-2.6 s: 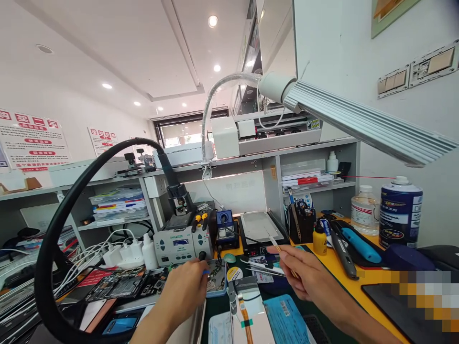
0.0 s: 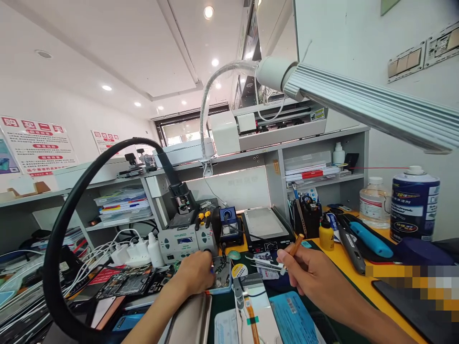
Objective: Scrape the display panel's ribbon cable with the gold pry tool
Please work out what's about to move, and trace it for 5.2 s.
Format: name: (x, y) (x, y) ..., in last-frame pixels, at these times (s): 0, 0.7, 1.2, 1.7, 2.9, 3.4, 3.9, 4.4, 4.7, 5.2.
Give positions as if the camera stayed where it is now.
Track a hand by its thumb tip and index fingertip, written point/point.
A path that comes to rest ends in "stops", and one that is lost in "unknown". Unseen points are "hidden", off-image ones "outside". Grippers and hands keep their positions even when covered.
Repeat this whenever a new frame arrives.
left hand: (212, 272)/(208, 267) (184, 257)/(180, 259) (186, 267)/(182, 269) (178, 286)/(173, 284) (175, 275)/(169, 274) (186, 285)/(182, 282) (187, 279)/(183, 276) (182, 279)/(178, 275) (180, 277)/(177, 275) (177, 276)/(173, 274)

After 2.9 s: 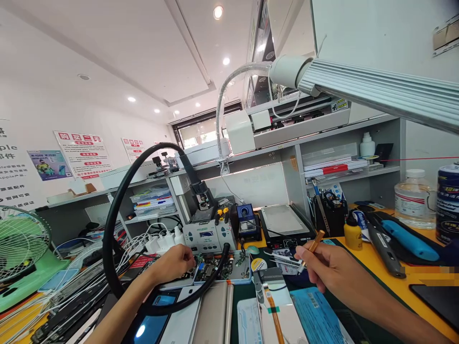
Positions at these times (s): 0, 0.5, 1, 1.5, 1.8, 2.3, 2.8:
left hand: (199, 264)/(195, 263) (210, 273)/(206, 271) (210, 268)/(206, 265) (205, 268)/(202, 265) (204, 266)/(201, 264) (201, 265)/(198, 263) (198, 261)/(195, 261)

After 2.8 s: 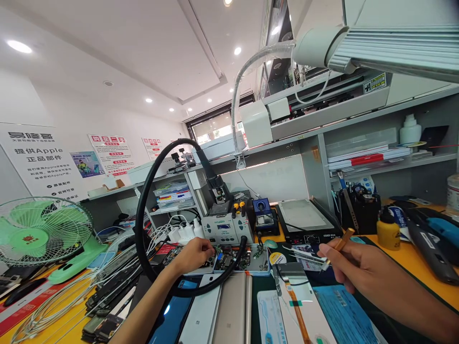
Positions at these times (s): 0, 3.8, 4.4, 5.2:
gold pry tool: (337, 249) (360, 275) (360, 272) (360, 269)
left hand: (217, 252)/(214, 251) (227, 256)/(223, 256) (223, 246)/(221, 248) unknown
right hand: (322, 246)/(342, 278) (329, 242)/(356, 288) (325, 239)/(354, 281) (327, 236)/(357, 281)

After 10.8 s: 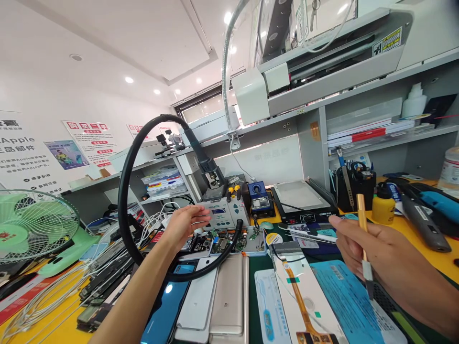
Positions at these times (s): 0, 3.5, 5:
gold pry tool: (365, 246) (335, 277) hidden
right hand: (330, 216)/(359, 258) (305, 288)/(311, 291) unknown

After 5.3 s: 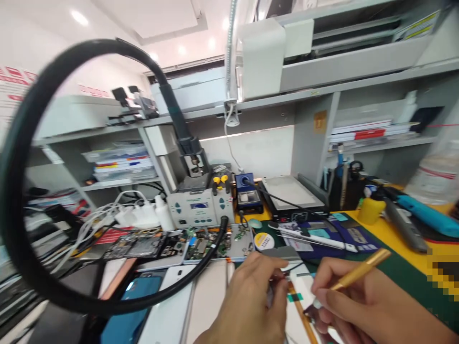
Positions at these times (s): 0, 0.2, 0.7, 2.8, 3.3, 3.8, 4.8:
gold pry tool: hidden (346, 282) (348, 286) (338, 291) (340, 290) (346, 290) (368, 248)

